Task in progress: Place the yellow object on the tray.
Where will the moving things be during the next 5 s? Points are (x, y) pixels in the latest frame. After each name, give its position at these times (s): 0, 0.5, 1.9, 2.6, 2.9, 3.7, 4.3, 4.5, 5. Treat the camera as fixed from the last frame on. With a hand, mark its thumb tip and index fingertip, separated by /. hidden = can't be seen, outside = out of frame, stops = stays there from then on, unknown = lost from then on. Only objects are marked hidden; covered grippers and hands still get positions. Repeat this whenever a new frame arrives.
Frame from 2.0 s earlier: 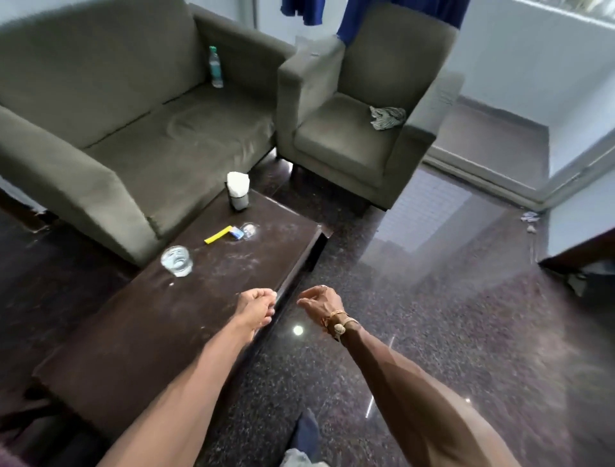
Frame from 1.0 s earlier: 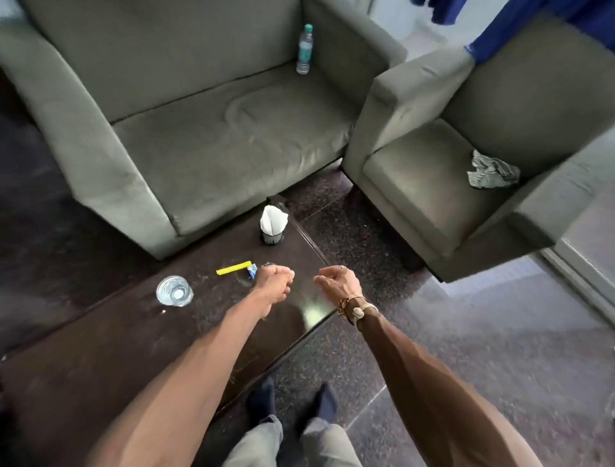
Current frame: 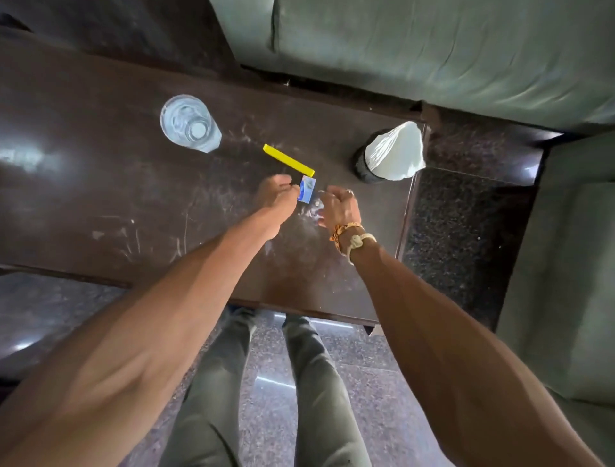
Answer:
small blue and white packet: (307, 190) (303, 208) outside outside outside outside outside outside outside
left hand: (298, 188)/(292, 180) (300, 209)/(309, 198) outside outside outside outside outside outside outside
right hand: (321, 196)/(318, 196) (307, 207)/(305, 201) outside outside outside outside outside outside outside

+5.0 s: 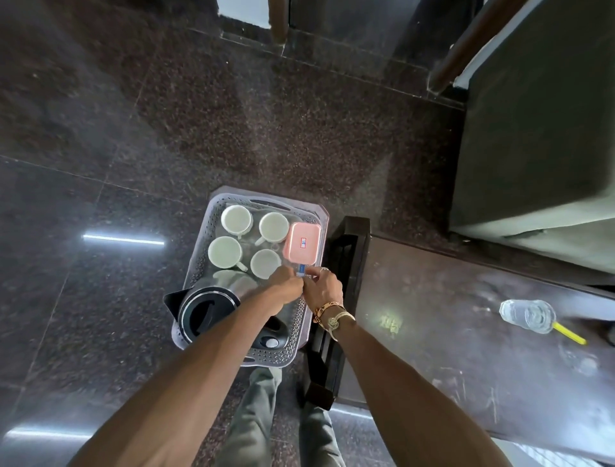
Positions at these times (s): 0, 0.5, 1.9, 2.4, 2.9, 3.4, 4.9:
small blue and white packet: (301, 271) hidden outside hidden hidden hidden hidden
left hand: (297, 276)/(296, 281) (306, 286)/(310, 291) outside outside outside outside outside
right hand: (301, 278)/(301, 271) (314, 298)/(313, 291) outside outside outside outside outside

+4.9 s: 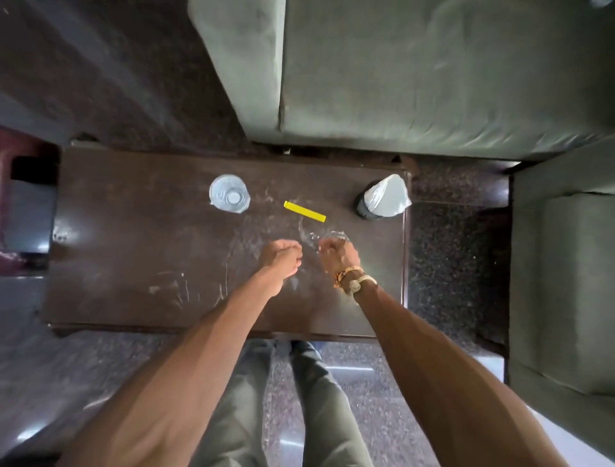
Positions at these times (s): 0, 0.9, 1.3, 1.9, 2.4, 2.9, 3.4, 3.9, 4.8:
yellow stick sachet: (305, 211) (297, 213) (300, 213) (285, 196) (159, 315) outside outside outside outside
left hand: (298, 255)/(302, 249) (294, 222)/(299, 214) (290, 221)/(298, 212) (264, 204)/(278, 190) (126, 346)/(148, 313) outside outside outside outside
right hand: (324, 249)/(316, 257) (306, 217)/(293, 214) (305, 216)/(294, 212) (290, 196)/(277, 187) (161, 327)/(144, 309) outside outside outside outside

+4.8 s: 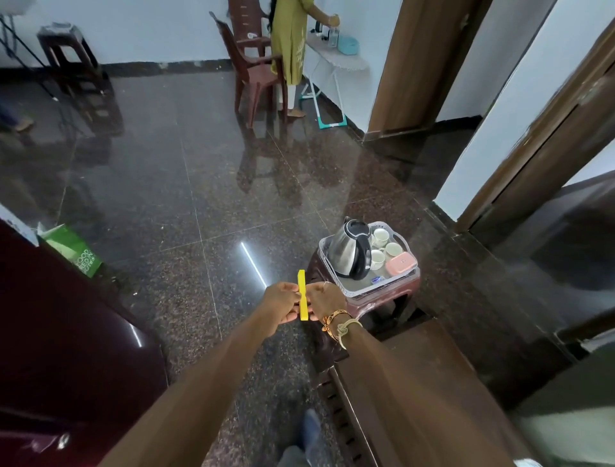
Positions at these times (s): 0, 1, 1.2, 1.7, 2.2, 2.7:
yellow stick sachet: (303, 295) (375, 222) (391, 226) (395, 249) (382, 271) (384, 274)
left hand: (298, 296)/(298, 289) (371, 217)/(375, 214) (388, 219)/(394, 216) (388, 244)/(398, 247) (390, 260)/(388, 263) (388, 268)/(386, 271)
right hand: (308, 290)/(304, 300) (379, 222)/(374, 230) (394, 233)/(389, 240) (398, 253)/(391, 256) (385, 271)/(382, 275) (387, 271)/(384, 271)

